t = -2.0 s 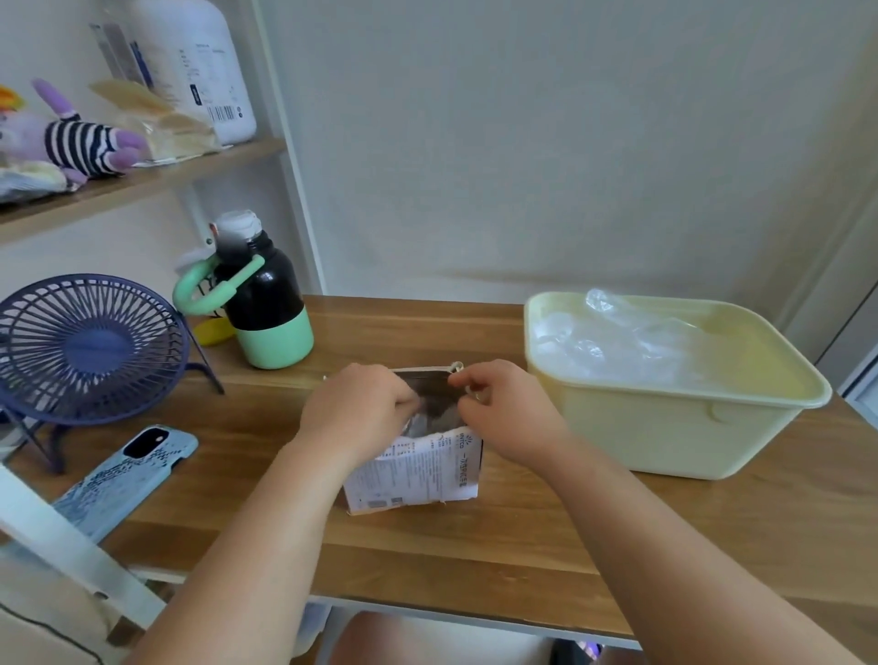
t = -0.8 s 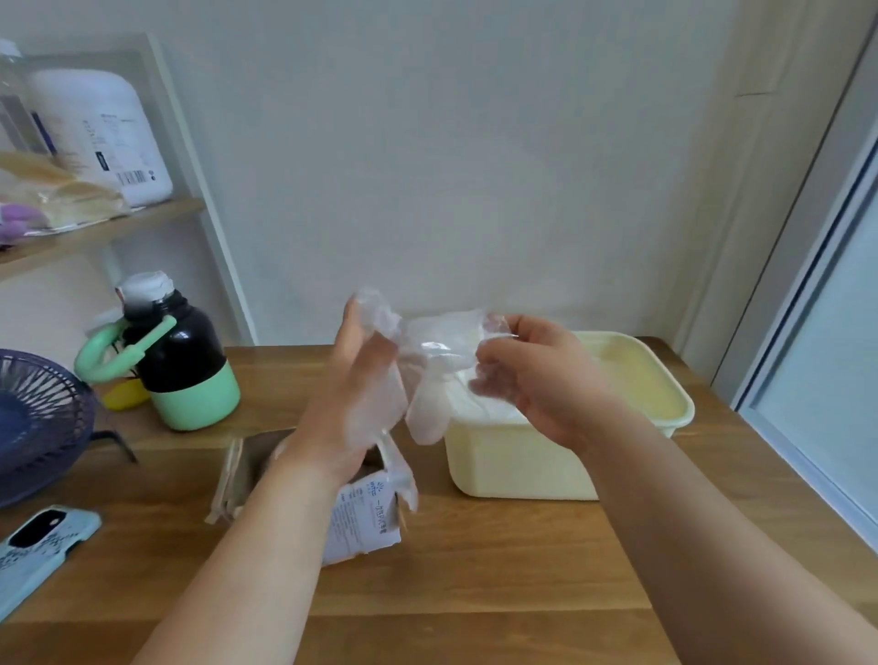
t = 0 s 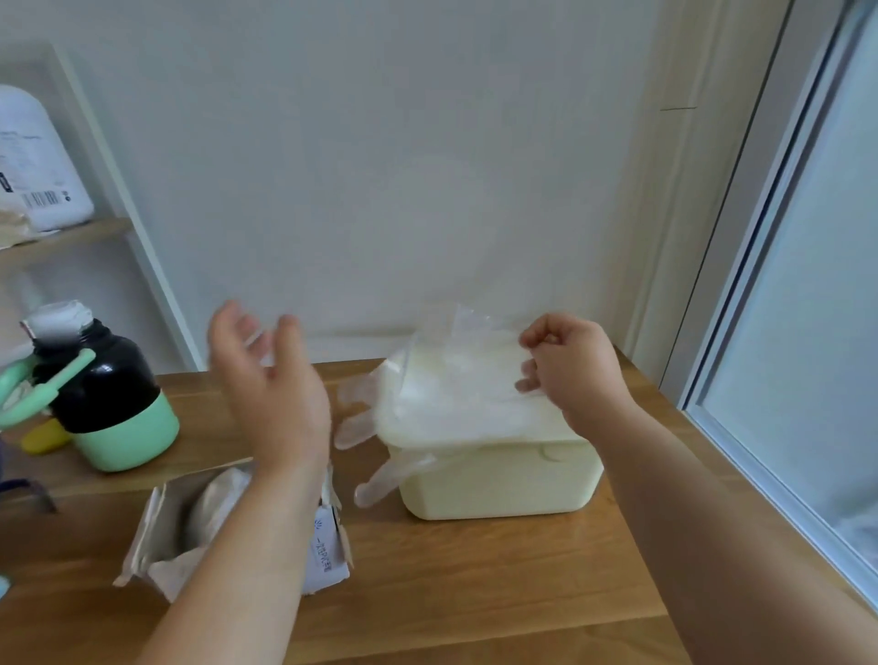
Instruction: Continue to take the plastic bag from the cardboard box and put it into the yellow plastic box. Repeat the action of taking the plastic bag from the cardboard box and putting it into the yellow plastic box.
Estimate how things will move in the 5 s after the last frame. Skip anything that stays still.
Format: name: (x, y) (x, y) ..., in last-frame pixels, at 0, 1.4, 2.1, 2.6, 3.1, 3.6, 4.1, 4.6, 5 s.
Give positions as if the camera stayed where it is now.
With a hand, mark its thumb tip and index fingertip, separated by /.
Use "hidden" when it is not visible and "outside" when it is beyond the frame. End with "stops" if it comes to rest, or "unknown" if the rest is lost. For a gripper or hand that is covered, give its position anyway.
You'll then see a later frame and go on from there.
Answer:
clear plastic glove: (442, 395) (487, 403) hidden hidden hidden hidden hidden hidden hidden
clear plastic glove: hidden hidden hidden hidden (279, 509) (222, 392) (357, 402) (435, 407) (432, 381)
left hand: (286, 316)/(252, 294) (456, 443)/(475, 410) (348, 408)/(359, 399) (235, 515)/(264, 510) (274, 480)/(284, 495) (139, 362)/(164, 348) (287, 383)/(306, 375) (425, 414)/(371, 294) (371, 328)/(384, 331)
right hand: (547, 358)/(522, 349) (516, 434)/(509, 388) (400, 387)/(396, 367) (311, 473)/(299, 444) (312, 475)/(299, 452) (279, 411)/(311, 383) (360, 384)/(378, 381) (456, 356)/(452, 322) (476, 348)/(530, 299)

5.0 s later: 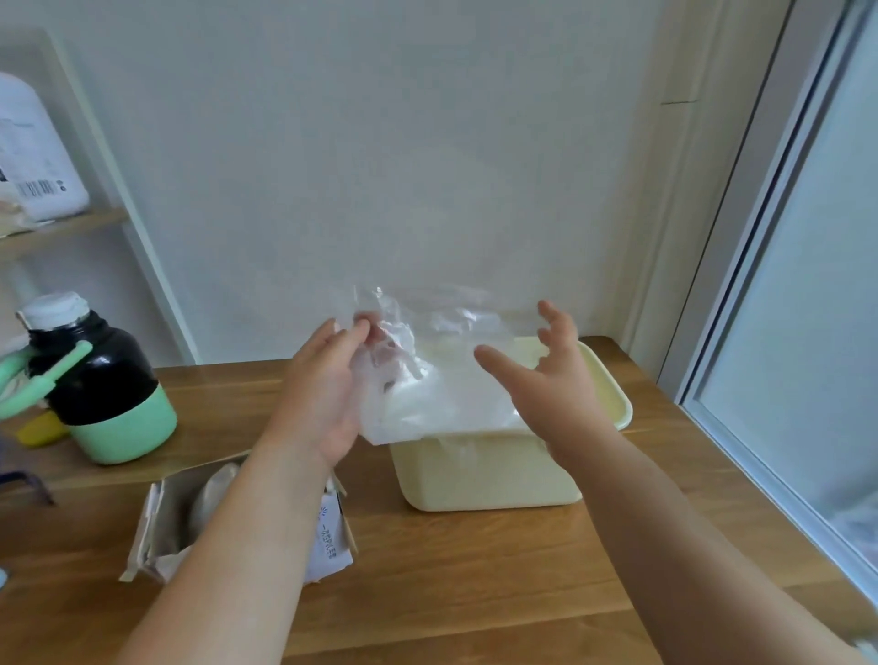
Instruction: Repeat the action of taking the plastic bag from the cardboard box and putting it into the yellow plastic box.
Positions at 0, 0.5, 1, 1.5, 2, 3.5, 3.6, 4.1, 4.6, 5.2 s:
clear plastic glove: (432, 373) (445, 355) (463, 392) (499, 378) (516, 381) (486, 381) (481, 380) (507, 397) (493, 399) (481, 407)
left hand: (371, 320)/(384, 323) (313, 318)/(321, 320) (473, 346)/(392, 274) (467, 380)/(436, 397) (532, 374)/(539, 348) (477, 339)/(483, 335) (463, 326)/(473, 321) (519, 408)/(499, 382) (457, 436)/(462, 423) (487, 358)/(493, 341)
right hand: (477, 340)/(531, 292) (525, 340)/(532, 316) (497, 338)/(494, 327) (553, 365)/(555, 356) (544, 349)/(564, 338) (551, 372)/(556, 351) (553, 370)/(553, 350) (544, 371)/(528, 323) (537, 445)/(508, 397) (506, 394)/(498, 363)

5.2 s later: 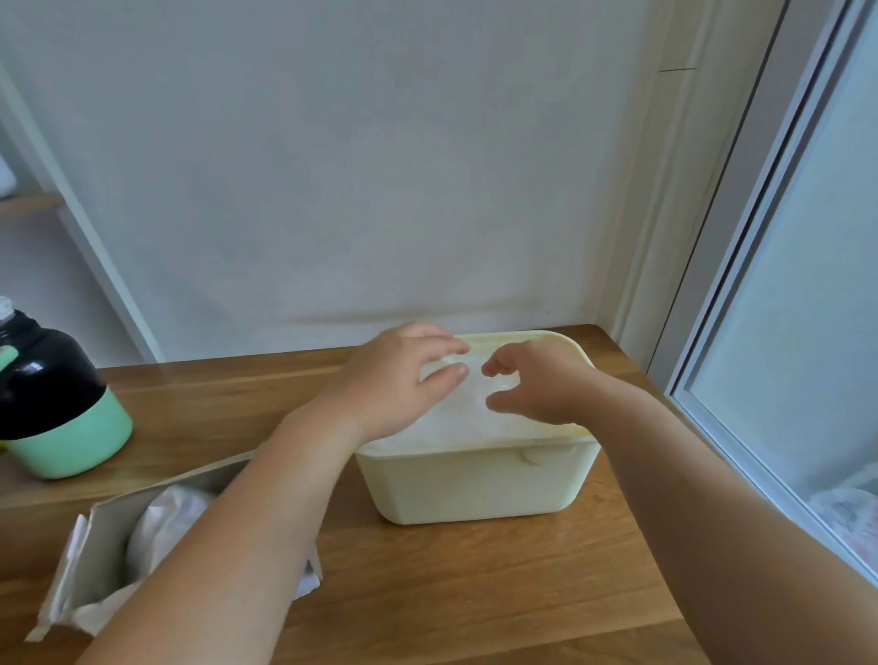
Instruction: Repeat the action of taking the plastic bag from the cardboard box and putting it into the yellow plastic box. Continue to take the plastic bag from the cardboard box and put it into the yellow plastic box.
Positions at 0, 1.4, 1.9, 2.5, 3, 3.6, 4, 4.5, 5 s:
clear plastic glove: hidden hidden hidden hidden (202, 518) (100, 430) (250, 343) (481, 387) (467, 393)
left hand: (464, 361)/(472, 340) (202, 544)/(200, 538) (193, 536)/(212, 539) (204, 537)/(224, 532) (199, 483)/(225, 470) (3, 367)/(61, 347) (211, 347)/(218, 319) (483, 369)/(510, 356) (402, 363)/(400, 365)
right hand: (486, 397)/(479, 363) (262, 484)/(239, 451) (279, 484)/(249, 454) (281, 488)/(248, 458) (245, 475)/(229, 472) (148, 456)/(265, 352) (344, 365)/(384, 310) (513, 372)/(492, 370) (552, 392)/(533, 379)

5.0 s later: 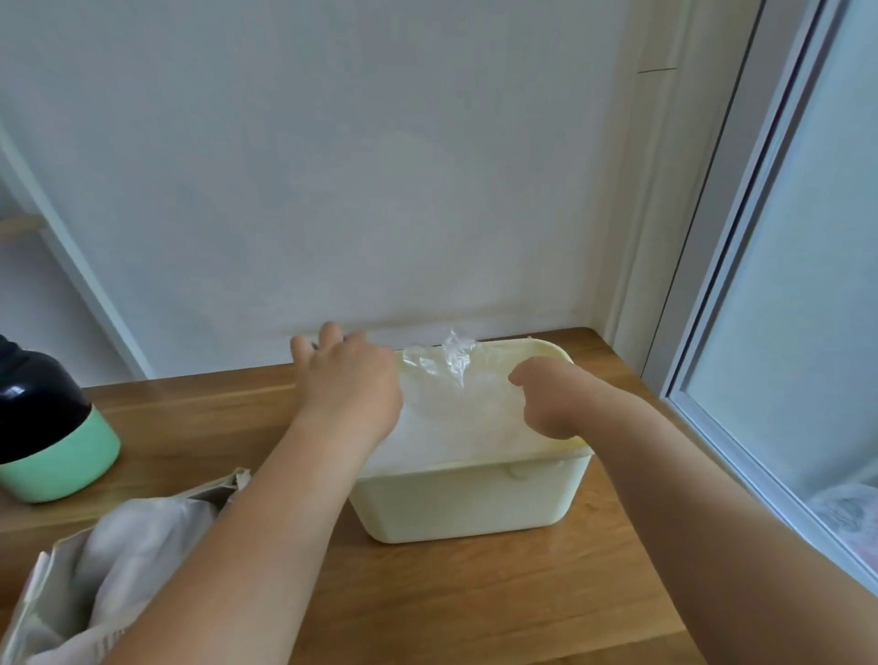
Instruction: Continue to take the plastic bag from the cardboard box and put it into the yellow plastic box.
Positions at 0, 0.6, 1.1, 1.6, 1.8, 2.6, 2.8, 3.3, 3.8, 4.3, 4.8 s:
clear plastic glove: (453, 404) (462, 414) (430, 414) hidden hidden hidden hidden hidden hidden hidden hidden
clear plastic glove: hidden hidden hidden (170, 547) (184, 540) (146, 502) (60, 460) (214, 446) (411, 379) (423, 380) (399, 387)
left hand: (385, 377)/(384, 378) (431, 468)/(454, 434) (401, 385)/(416, 374) (190, 537)/(211, 494) (203, 549)/(221, 506) (126, 448)/(136, 453) (16, 408)/(14, 390) (235, 390)/(237, 357) (372, 332)/(310, 327) (415, 363)/(422, 384) (328, 336)/(333, 346)
right hand: (539, 400)/(521, 387) (487, 464)/(479, 412) (461, 384)/(451, 351) (211, 502)/(206, 469) (247, 510)/(223, 490) (224, 508)/(223, 510) (169, 479)/(213, 435) (334, 394)/(324, 375) (465, 366)/(466, 314) (467, 356)/(477, 306) (456, 363)/(466, 303)

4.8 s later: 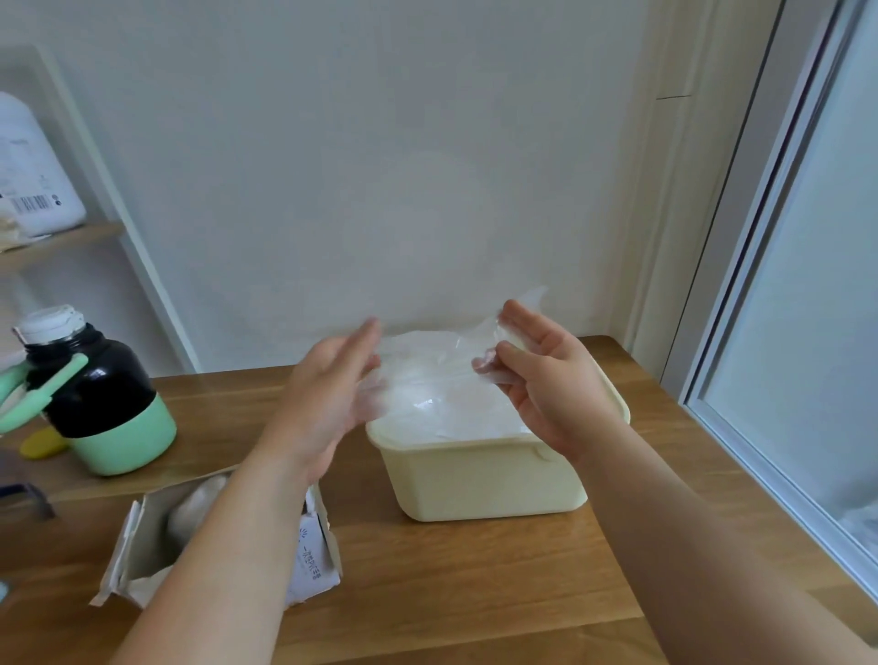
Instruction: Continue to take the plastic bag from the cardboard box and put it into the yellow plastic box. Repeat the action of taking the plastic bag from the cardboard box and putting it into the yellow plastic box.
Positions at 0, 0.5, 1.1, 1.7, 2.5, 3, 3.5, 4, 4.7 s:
clear plastic glove: (442, 370) (484, 388) (480, 397) (472, 397) hidden hidden hidden hidden hidden
clear plastic glove: hidden hidden hidden hidden hidden (258, 510) (217, 398) (324, 459) (406, 348)
left hand: (383, 323)/(381, 336) (492, 375)/(483, 325) (475, 437)/(466, 418) (464, 388)/(449, 372) (235, 531)/(259, 521) (256, 478)/(274, 485) (162, 364)/(185, 353) (346, 427)/(301, 336) (365, 334)/(370, 333)
right hand: (490, 352)/(499, 300) (557, 390)/(524, 364) (521, 389)/(509, 361) (499, 378)/(498, 352) (310, 467)/(286, 446) (309, 474)/(283, 459) (205, 432)/(280, 346) (360, 398)/(350, 410) (473, 354)/(496, 329)

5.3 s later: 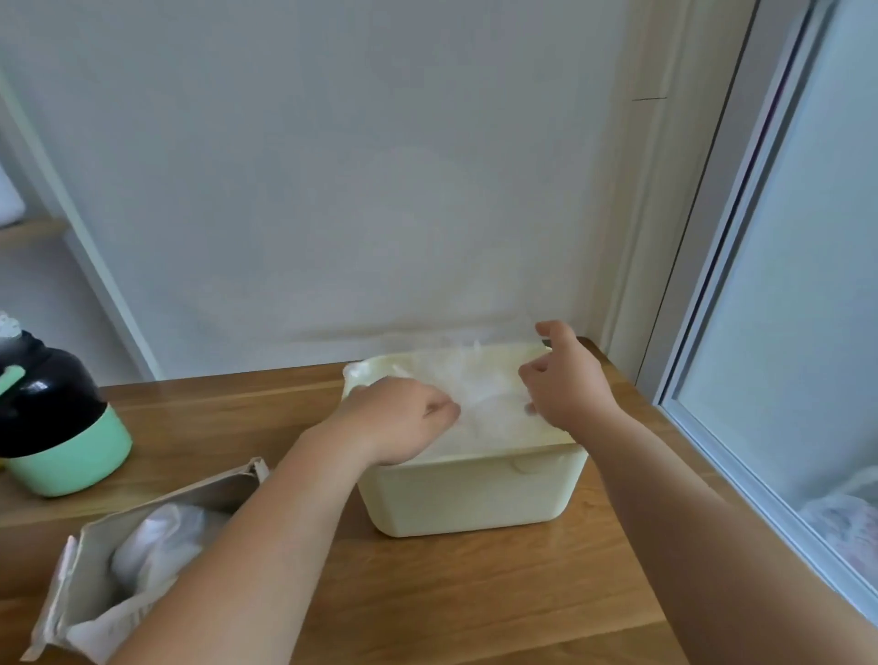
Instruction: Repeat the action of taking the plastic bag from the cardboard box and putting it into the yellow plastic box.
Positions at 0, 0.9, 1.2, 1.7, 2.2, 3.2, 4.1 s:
clear plastic glove: (469, 387) (443, 390) (456, 396) (465, 412) (408, 411) hidden hidden
clear plastic glove: hidden hidden hidden hidden hidden (228, 537) (195, 462)
left hand: (459, 397)/(453, 415) (431, 424)/(429, 438) (442, 448)/(433, 387) (427, 458)/(442, 425) (368, 399)/(369, 385) (221, 508)/(240, 513) (143, 430)/(163, 416)
right hand: (533, 365)/(535, 321) (446, 433)/(458, 413) (488, 439)/(464, 376) (503, 462)/(482, 402) (426, 373)/(418, 344) (278, 482)/(255, 461) (209, 472)/(230, 496)

